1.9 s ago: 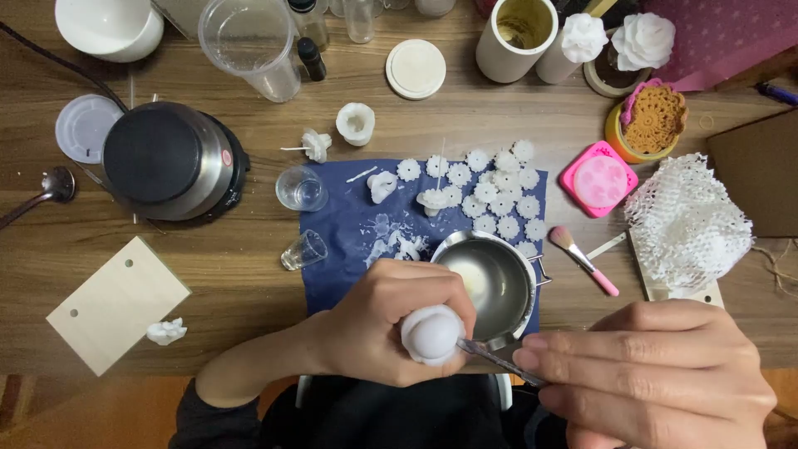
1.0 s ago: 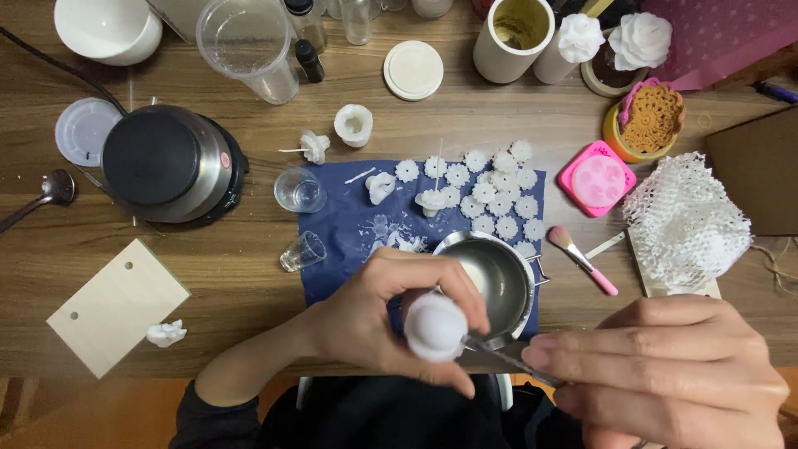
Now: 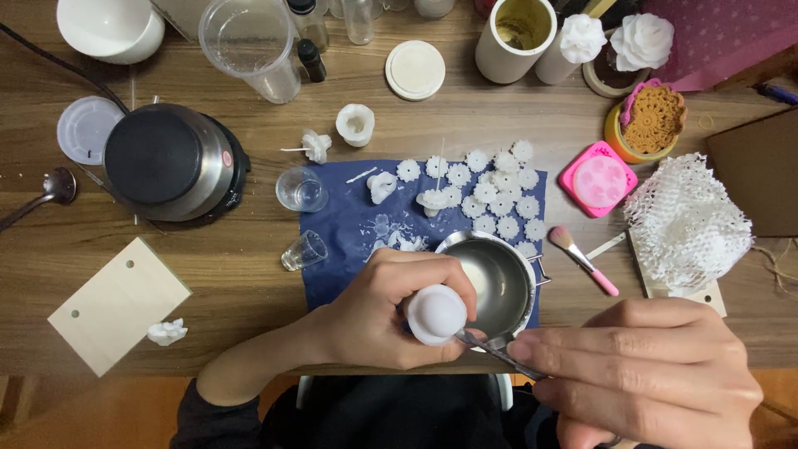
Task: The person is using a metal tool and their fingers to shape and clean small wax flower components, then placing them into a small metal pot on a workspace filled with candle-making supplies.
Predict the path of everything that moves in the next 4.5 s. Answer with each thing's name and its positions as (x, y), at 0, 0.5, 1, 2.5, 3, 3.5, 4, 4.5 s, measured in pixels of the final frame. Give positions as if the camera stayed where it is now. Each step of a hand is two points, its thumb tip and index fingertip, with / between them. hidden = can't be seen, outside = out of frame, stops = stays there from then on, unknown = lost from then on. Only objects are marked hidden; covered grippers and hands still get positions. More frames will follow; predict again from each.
slim metal sculpting tool: (536, 374) (521, 384) (511, 390) (496, 399) (531, 397) (550, 406) (677, 344) (546, 337)
left hand: (469, 338)/(461, 318) (488, 331)/(467, 305) (491, 317)/(470, 296) (488, 300)/(459, 292) (494, 328)/(468, 304) (495, 353)/(472, 324) (484, 321)/(461, 292) (462, 315)/(460, 281)
right hand: (555, 428)/(540, 393) (512, 419)/(513, 401) (497, 414)/(501, 399) (467, 390)/(476, 365) (517, 420)/(526, 407) (584, 439)/(562, 429) (662, 408)/(635, 365) (472, 364)/(470, 312)

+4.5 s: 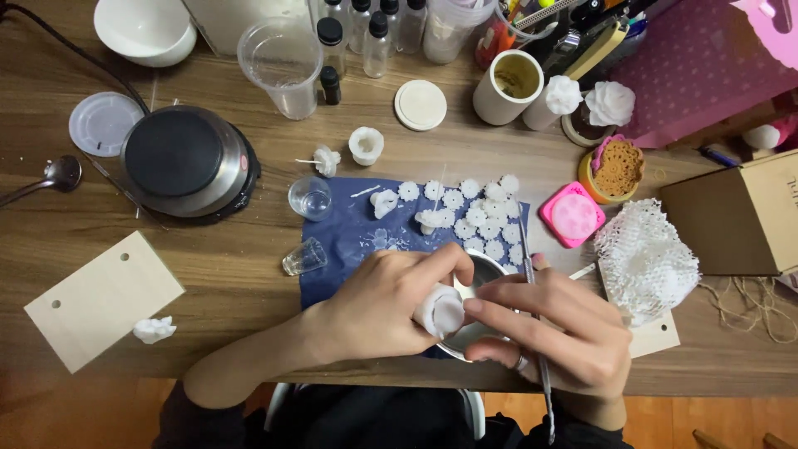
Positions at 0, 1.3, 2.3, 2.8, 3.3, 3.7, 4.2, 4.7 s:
slim metal sculpting tool: (537, 329) (519, 322) (559, 346) (557, 342) (545, 336) (541, 335) (543, 326) (536, 324)
hollow white wax cylinder: (438, 312) (439, 309) (474, 324) (472, 319) (469, 317) (463, 318) (464, 311) (463, 308)
small rounded white wax piece: (449, 316) (455, 310) (489, 324) (493, 322) (491, 319) (488, 318) (492, 306) (494, 304)
left hand: (458, 318)/(460, 285) (471, 326)/(464, 275) (490, 348)/(505, 299) (489, 348)/(500, 298) (480, 341)/(491, 297) (462, 336)/(484, 297) (475, 330)/(479, 290) (465, 329)/(478, 288)
right hand: (472, 354)/(472, 307) (466, 330)/(456, 289) (502, 364)/(499, 315) (504, 347)/(501, 297) (498, 347)/(493, 300) (498, 336)/(493, 302) (495, 322)/(483, 294) (493, 321)/(488, 299)

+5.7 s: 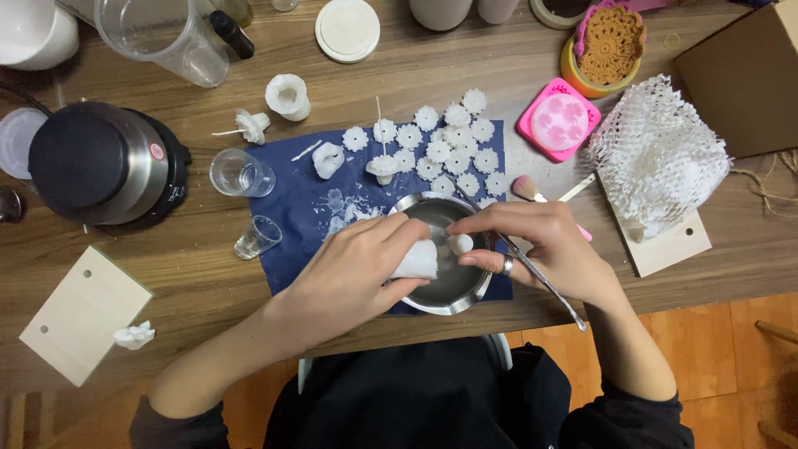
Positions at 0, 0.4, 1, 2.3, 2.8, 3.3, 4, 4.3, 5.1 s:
slim metal sculpting tool: (524, 259) (514, 262) (517, 264) (539, 242) (542, 242) (534, 242) (535, 241) (542, 239) (552, 243)
hollow white wax cylinder: (414, 259) (417, 255) (427, 257) (404, 253) (306, 238) (290, 222) (303, 220) stops
small rounded white wax piece: (460, 243) (460, 249) (469, 252) (483, 244) (485, 246) (476, 246) (479, 245) (487, 242) (499, 249)
left hand: (428, 281)/(420, 248) (425, 277)/(431, 235) (440, 279)/(439, 246) (400, 275)/(410, 227) (322, 261)/(294, 205) (303, 231)/(285, 204) (309, 231)/(291, 199) (352, 255)/(360, 233) (437, 258)/(462, 183)
right hand: (460, 265)/(454, 240) (461, 269)/(452, 241) (467, 272)/(456, 246) (490, 255)/(478, 238) (488, 255)/(479, 230) (480, 254)/(473, 228) (484, 251)/(474, 227) (490, 251)/(482, 225) (505, 257)/(494, 228)

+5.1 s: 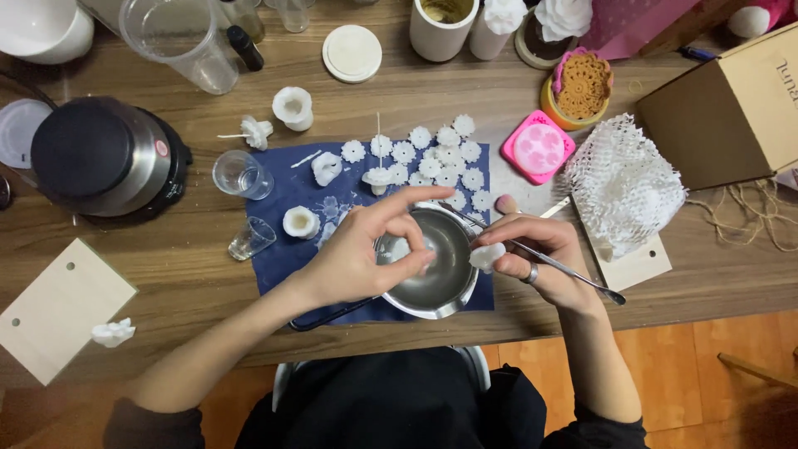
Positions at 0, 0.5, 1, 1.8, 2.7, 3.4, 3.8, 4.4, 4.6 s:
slim metal sculpting tool: (534, 251) (535, 251) (530, 248) (524, 246) (502, 258) (499, 252) (498, 272) (505, 276) (507, 279)
small rounded white wax piece: (486, 256) (487, 253) (483, 252) (479, 249) (456, 270) (444, 270) (451, 265) (455, 269) (459, 270)
left hand: (430, 260)/(456, 191) (434, 251)/(440, 246) (431, 253)/(433, 254) (433, 253)/(440, 245) (466, 287)/(467, 242) (459, 286)/(452, 251) (455, 276)/(455, 243) (454, 278)/(454, 248) (448, 276)/(451, 258)
right hand: (492, 262)/(482, 237) (494, 259)/(484, 232) (486, 258)/(481, 227) (481, 255)/(478, 228) (452, 277)/(460, 248) (481, 255)/(466, 247) (456, 282)/(462, 243) (463, 284)/(468, 255) (463, 283)/(468, 257)

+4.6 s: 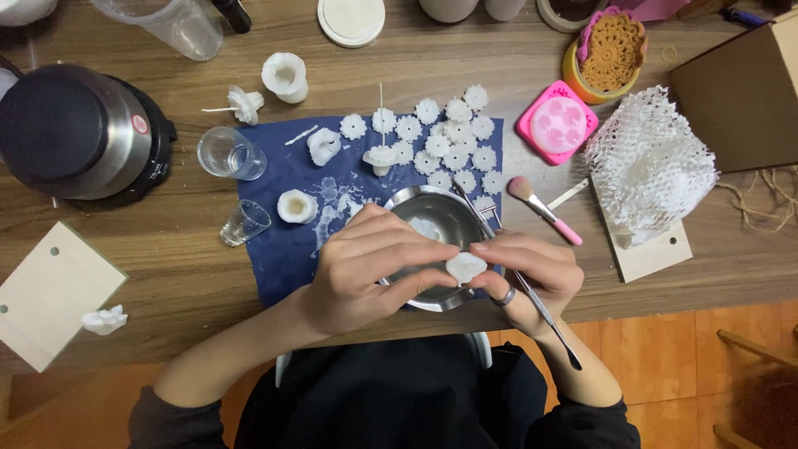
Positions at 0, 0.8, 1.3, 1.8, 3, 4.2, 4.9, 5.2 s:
slim metal sculpting tool: (517, 274) (520, 284) (519, 283) (515, 280) (514, 282) (500, 335) (489, 335) (492, 335)
small rounded white wax piece: (465, 266) (465, 268) (464, 271) (456, 261) (457, 265) (423, 223) (432, 244) (436, 247)
left hand: (453, 274)/(456, 255) (449, 272)/(466, 256) (453, 277)/(466, 257) (450, 260)/(464, 240) (444, 257)/(457, 248) (414, 219)/(416, 210) (424, 234)/(442, 226) (428, 236)/(446, 231)
right hand: (468, 277)/(475, 250) (470, 274)/(471, 259) (471, 276)/(473, 262) (464, 271)/(467, 252) (457, 282)/(471, 250) (479, 322)/(479, 328) (465, 330)/(472, 335) (469, 330)/(471, 332)

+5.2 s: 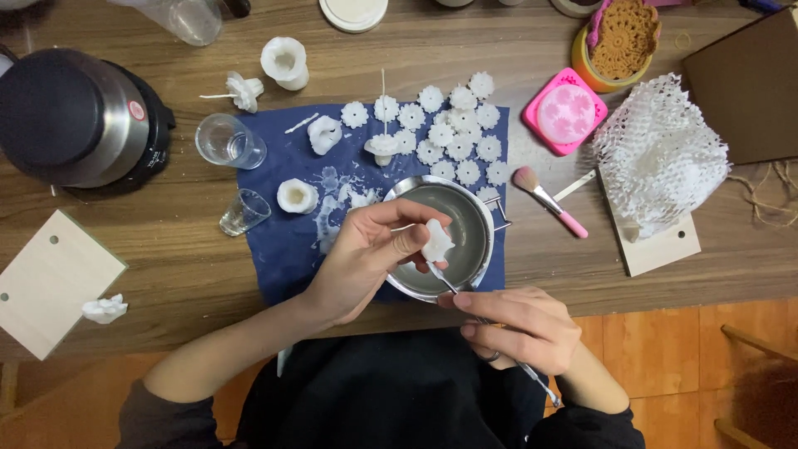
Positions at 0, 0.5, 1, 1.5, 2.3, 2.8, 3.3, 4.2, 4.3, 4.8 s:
slim metal sculpting tool: (493, 333) (493, 333) (496, 333) (496, 332) (502, 328) (515, 324) (501, 334) (481, 336) (481, 335) (509, 327)
small rounded white wax piece: (436, 242) (436, 248) (436, 252) (437, 246) (436, 257) (434, 258) (442, 242) (444, 260) (443, 261) (426, 242)
left hand: (428, 231)/(447, 225) (429, 237)/(446, 233) (430, 238)/(445, 235) (428, 236)/(445, 231) (432, 245)/(451, 243) (431, 256)/(448, 237) (436, 244)/(447, 230) (431, 274)/(440, 248) (429, 274)/(440, 249) (416, 252)/(425, 235)
right hand: (470, 327)/(472, 329) (469, 328)/(474, 334) (470, 327)/(475, 329) (471, 329)/(480, 335) (476, 322)/(479, 322) (496, 327)/(490, 313) (474, 332)/(481, 328) (456, 331)/(462, 332) (455, 328)/(461, 333) (489, 328)/(492, 313)

